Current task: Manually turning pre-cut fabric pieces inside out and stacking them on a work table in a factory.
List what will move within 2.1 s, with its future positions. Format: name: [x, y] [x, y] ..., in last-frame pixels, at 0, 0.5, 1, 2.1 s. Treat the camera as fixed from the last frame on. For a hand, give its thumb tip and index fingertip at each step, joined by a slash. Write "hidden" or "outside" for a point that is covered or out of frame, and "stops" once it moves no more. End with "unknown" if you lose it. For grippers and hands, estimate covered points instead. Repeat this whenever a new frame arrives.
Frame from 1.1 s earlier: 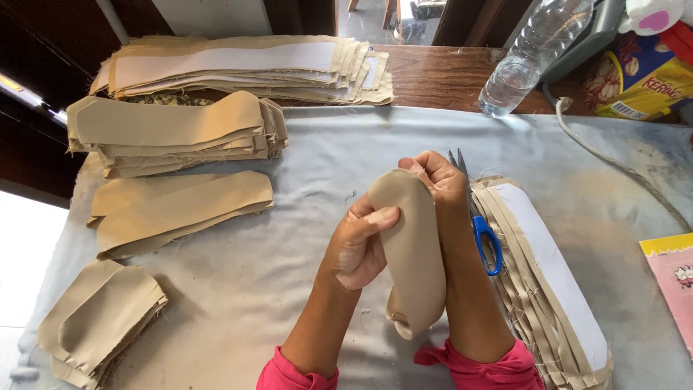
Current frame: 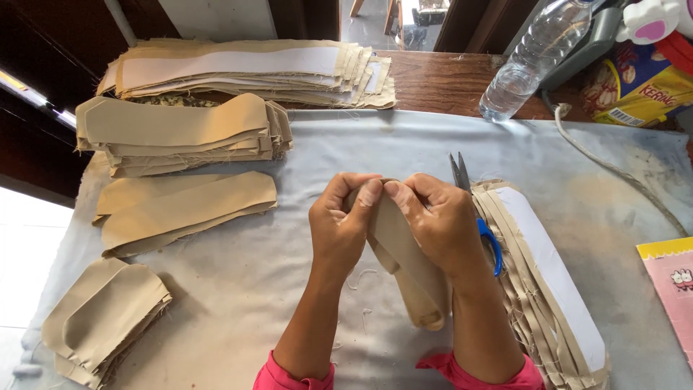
beige fabric collar piece: [407, 251] [382, 198] [379, 195] [311, 202]
left hand: [370, 181]/[372, 178] [311, 164]/[315, 167] [310, 164]/[313, 164] [193, 179]/[212, 192]

